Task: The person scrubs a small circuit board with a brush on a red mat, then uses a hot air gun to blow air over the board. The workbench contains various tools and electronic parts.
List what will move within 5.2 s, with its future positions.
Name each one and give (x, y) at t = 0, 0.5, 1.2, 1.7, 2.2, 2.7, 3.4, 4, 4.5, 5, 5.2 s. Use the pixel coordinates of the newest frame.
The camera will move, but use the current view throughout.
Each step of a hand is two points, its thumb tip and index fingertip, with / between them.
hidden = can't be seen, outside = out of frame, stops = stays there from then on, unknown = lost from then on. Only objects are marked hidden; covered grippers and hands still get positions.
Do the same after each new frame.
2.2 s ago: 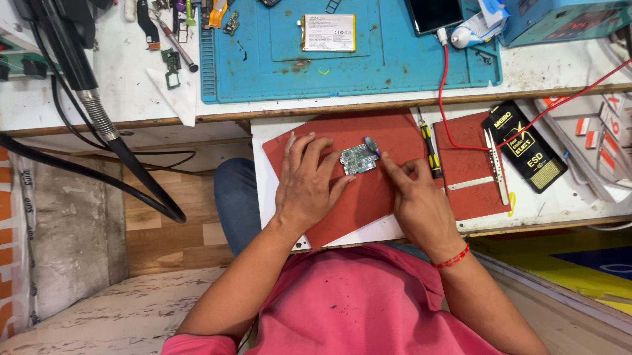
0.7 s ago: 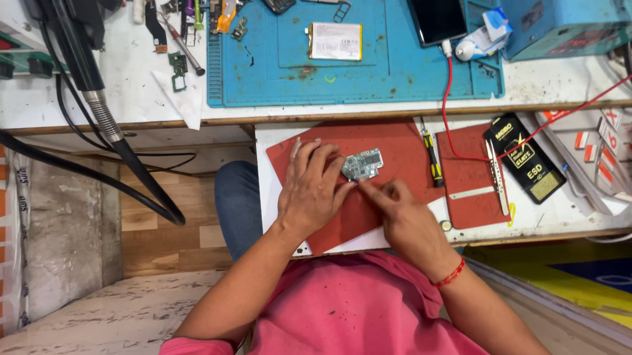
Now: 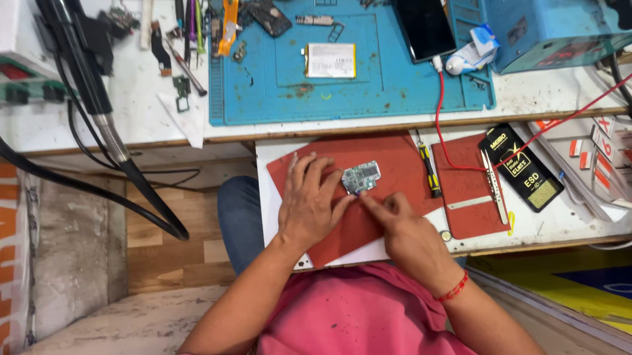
small toothbrush-style cleaning brush: (357, 190) (371, 168) (367, 168) (362, 183) (355, 190) (355, 187) (362, 192) (374, 162) (368, 171) (356, 185) (359, 183)
right hand: (394, 223)/(365, 191) (399, 208)/(381, 180) (395, 206)/(376, 177) (392, 212)/(368, 184) (388, 217)/(363, 188) (390, 217)/(363, 187) (393, 222)/(370, 193) (400, 200)/(381, 171) (396, 207)/(376, 177) (389, 214)/(362, 184) (392, 212)/(365, 181)

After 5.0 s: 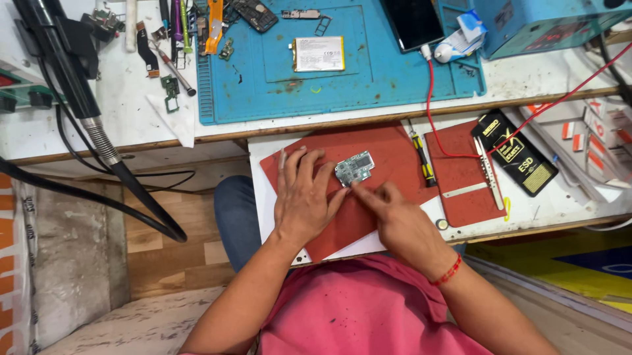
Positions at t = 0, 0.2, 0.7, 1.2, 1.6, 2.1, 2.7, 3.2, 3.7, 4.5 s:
small toothbrush-style cleaning brush: (350, 179) (353, 177) (347, 176) (347, 176) (363, 157) (354, 179) (355, 172) (360, 175) (354, 160) (356, 163)
right hand: (384, 207)/(356, 178) (387, 205)/(359, 175) (382, 206)/(353, 177) (378, 207)/(353, 175) (391, 196)/(371, 165) (385, 205)/(363, 176) (385, 199)/(361, 173) (386, 201)/(363, 168) (387, 193)/(361, 167) (389, 198)/(365, 171)

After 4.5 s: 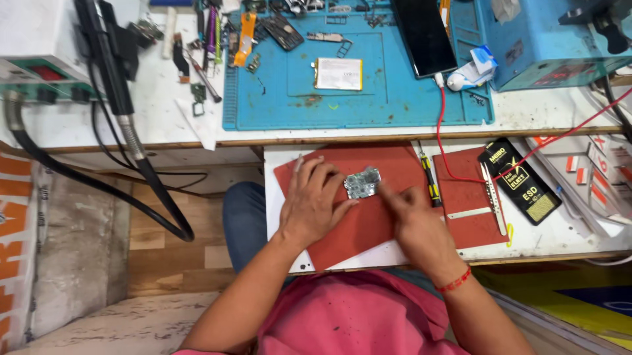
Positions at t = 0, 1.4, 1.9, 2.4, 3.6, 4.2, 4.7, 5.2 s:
small toothbrush-style cleaning brush: (373, 181) (381, 172) (377, 180) (372, 187) (380, 170) (365, 195) stops

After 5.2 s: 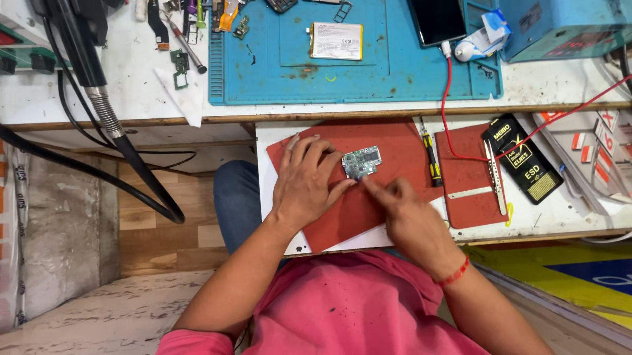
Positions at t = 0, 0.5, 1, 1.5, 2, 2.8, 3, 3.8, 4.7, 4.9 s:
small toothbrush-style cleaning brush: (358, 175) (357, 178) (362, 170) (360, 169) (366, 172) (369, 163) (359, 174) (369, 161) (359, 179) (361, 174)

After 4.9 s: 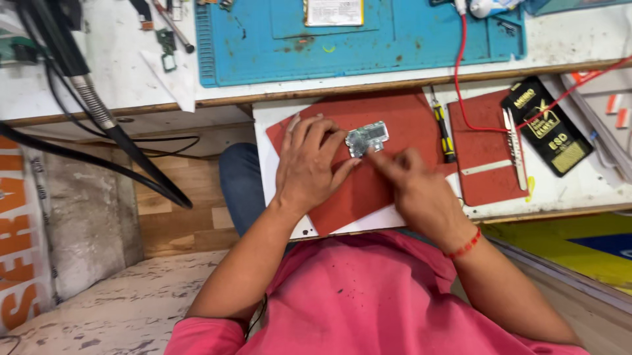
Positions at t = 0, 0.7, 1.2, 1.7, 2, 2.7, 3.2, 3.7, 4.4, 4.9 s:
small toothbrush-style cleaning brush: (364, 149) (372, 137) (373, 135) (367, 136) (356, 150) (364, 149) (362, 150) (360, 145) (373, 131) (371, 141)

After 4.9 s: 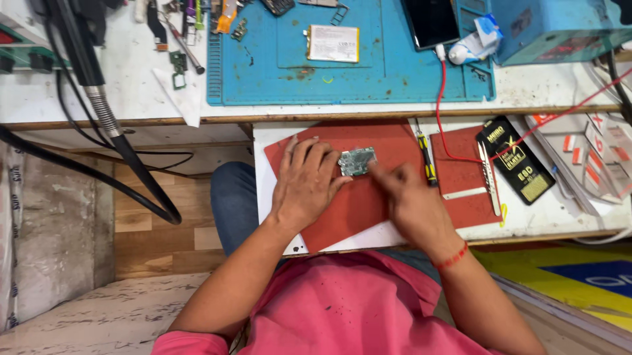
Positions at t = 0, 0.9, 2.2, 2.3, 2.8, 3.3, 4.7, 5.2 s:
small toothbrush-style cleaning brush: (364, 161) (372, 149) (369, 156) (365, 170) (363, 167) (361, 165) (357, 176) (353, 176)
right hand: (395, 189)/(372, 159) (391, 195)/(373, 166) (396, 195)/(376, 163) (397, 201)/(375, 167) (392, 196)/(369, 165) (391, 194)/(370, 165) (393, 204)/(371, 173) (388, 201)/(365, 174)

